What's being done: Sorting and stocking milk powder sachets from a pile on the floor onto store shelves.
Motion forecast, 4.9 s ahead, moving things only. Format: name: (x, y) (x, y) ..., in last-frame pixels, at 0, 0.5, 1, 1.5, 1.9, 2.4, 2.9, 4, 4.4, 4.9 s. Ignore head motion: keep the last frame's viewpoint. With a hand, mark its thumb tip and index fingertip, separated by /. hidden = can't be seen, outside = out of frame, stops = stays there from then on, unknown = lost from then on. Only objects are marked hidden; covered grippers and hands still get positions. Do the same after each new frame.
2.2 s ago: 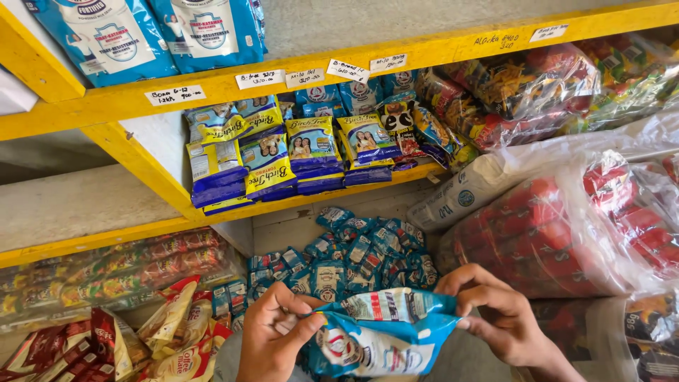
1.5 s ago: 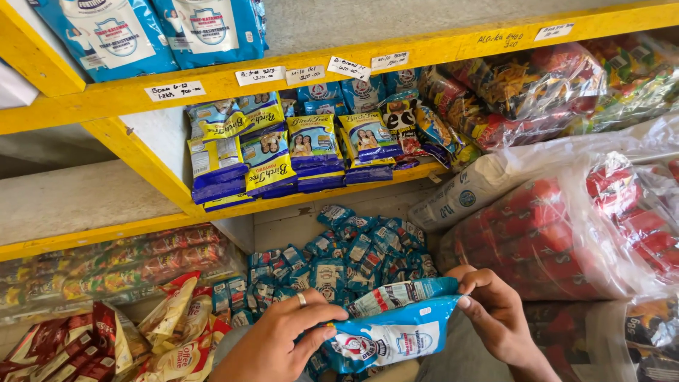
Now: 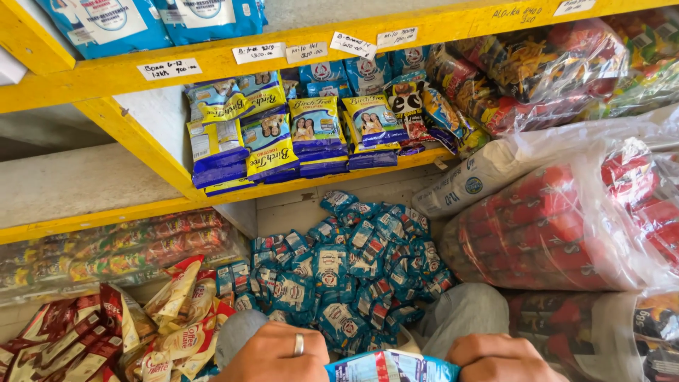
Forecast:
blue Bear Brand milk pouch: (390, 370) (394, 369) (391, 353) (428, 315) (455, 253) (412, 270) (380, 276) (348, 289) (343, 283) (345, 271)
left hand: outside/(305, 377) outside/(303, 380) outside/(308, 366) (338, 359)/(299, 359) (380, 325)/(356, 315) (373, 299)/(378, 291) (348, 256)/(350, 259) (311, 271)/(314, 274) (309, 269)/(310, 270) (291, 270)/(296, 271)
right hand: outside outside/(460, 376) (458, 340)/(457, 339) (501, 257)/(483, 258) (510, 233)/(487, 227) (454, 252)/(427, 253) (419, 281)/(400, 276) (405, 324)/(389, 290) (391, 307)/(392, 297) (412, 299)/(422, 298)

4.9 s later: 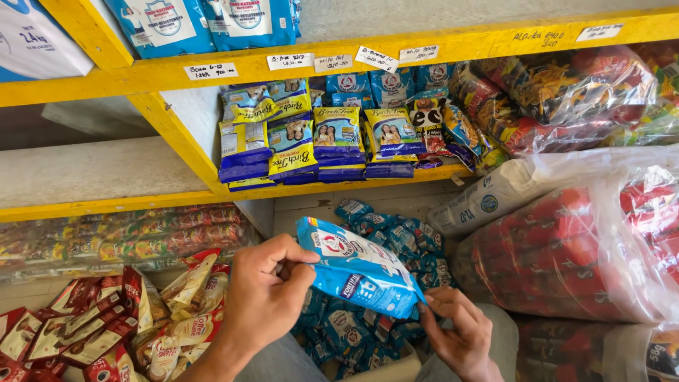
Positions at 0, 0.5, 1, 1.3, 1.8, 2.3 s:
blue Bear Brand milk pouch: (359, 270) (333, 249) (338, 125) (375, 52) outside outside
left hand: (308, 262)/(312, 263) (317, 238)/(324, 246) (260, 62)/(277, 49) (342, 56)/(326, 18) (361, 37)/(348, 22) (370, 52)/(359, 58)
right hand: (422, 304)/(431, 303) (390, 286)/(376, 246) (358, 179)/(353, 155) (383, 103)/(385, 81) outside outside

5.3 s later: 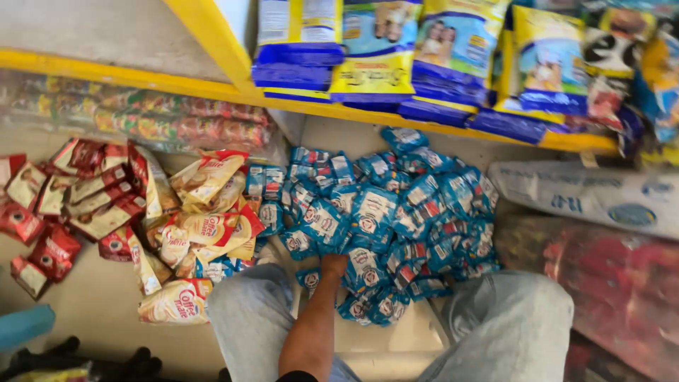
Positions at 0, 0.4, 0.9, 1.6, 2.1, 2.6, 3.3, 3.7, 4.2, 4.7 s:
blue Bear Brand milk pouch: (325, 224) (325, 224) (332, 215) (350, 214) (497, 282) hidden hidden hidden hidden hidden
left hand: (350, 255)/(343, 262) (348, 240)/(347, 249) (343, 230)/(343, 237) (358, 223)/(349, 221) (414, 277)/(430, 240) outside outside outside outside outside
right hand: (444, 364)/(449, 336) (364, 256)/(367, 237) (361, 251)/(360, 230) (376, 230)/(382, 219) (510, 241)/(515, 211) outside outside outside outside outside

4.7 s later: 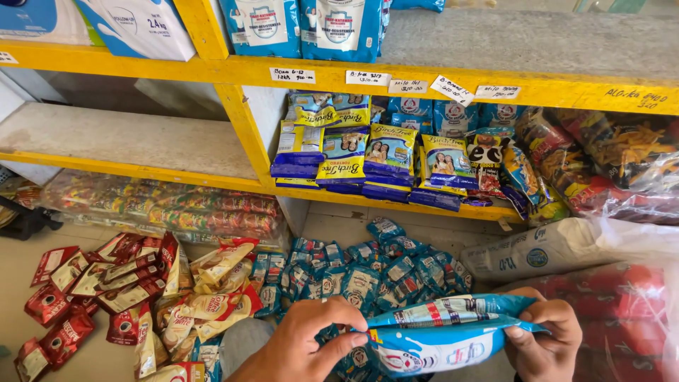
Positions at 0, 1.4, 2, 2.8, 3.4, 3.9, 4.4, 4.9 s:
blue Bear Brand milk pouch: (443, 334) (406, 364) (407, 362) (413, 270) (394, 280) (369, 270) (374, 275) (369, 271)
left hand: (361, 342)/(359, 324) (337, 364)/(330, 340) (348, 381)/(340, 361) (371, 276)/(354, 284) (370, 282)/(352, 307) (342, 244)/(332, 269) (337, 267)/(323, 287) (352, 265)/(334, 266)
right hand: (512, 332)/(530, 323) outside (486, 367)/(482, 356) (440, 289)/(414, 278) (437, 290)/(409, 293) (418, 309)/(413, 302) (441, 307)/(440, 310) (411, 318)/(412, 313)

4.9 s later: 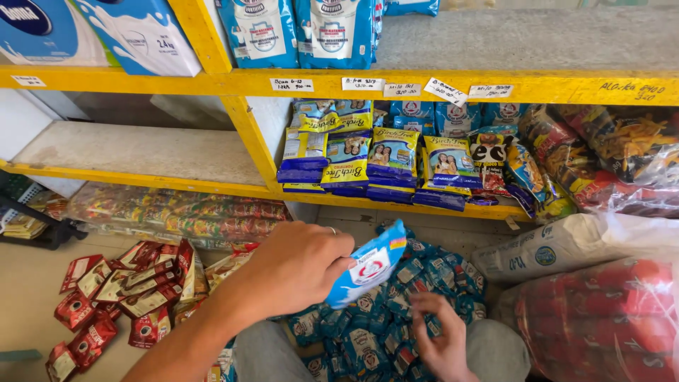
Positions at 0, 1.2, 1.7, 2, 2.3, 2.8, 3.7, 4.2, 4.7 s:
blue Bear Brand milk pouch: (367, 266) (513, 67) outside outside outside outside outside outside hidden
left hand: (350, 261)/(332, 262) (476, 96)/(462, 74) (461, 36)/outside (433, 37)/(404, 6) (434, 50)/(416, 5) (427, 45)/(424, 17) (433, 50)/(422, 11) (430, 42)/(426, 16) (464, 33)/(460, 26)
right hand: (415, 314)/(416, 308) (502, 108)/(508, 89) (483, 7)/outside (442, 15)/(450, 3) (439, 12)/outside (443, 38)/(465, 11) (445, 36)/(462, 14) (444, 30)/(469, 4) (473, 75)/(486, 65)

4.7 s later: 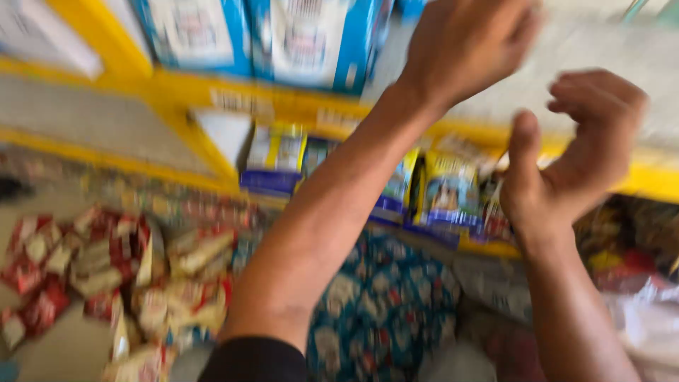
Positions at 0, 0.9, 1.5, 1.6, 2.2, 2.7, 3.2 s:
blue Bear Brand milk pouch: hidden (332, 336) (329, 325) (329, 324) (316, 304) (344, 339) outside
left hand: (524, 28)/(521, 15) (325, 343)/(318, 346) (324, 331)/(314, 332) (325, 328)/(323, 330) (316, 310)/(306, 305) (275, 377)/(280, 352) outside
right hand: (522, 122)/(550, 107) (341, 349)/(346, 339) (334, 356)/(328, 336) (330, 354)/(327, 335) (336, 316)/(339, 319) (376, 326)/(363, 306) outside/(416, 371)

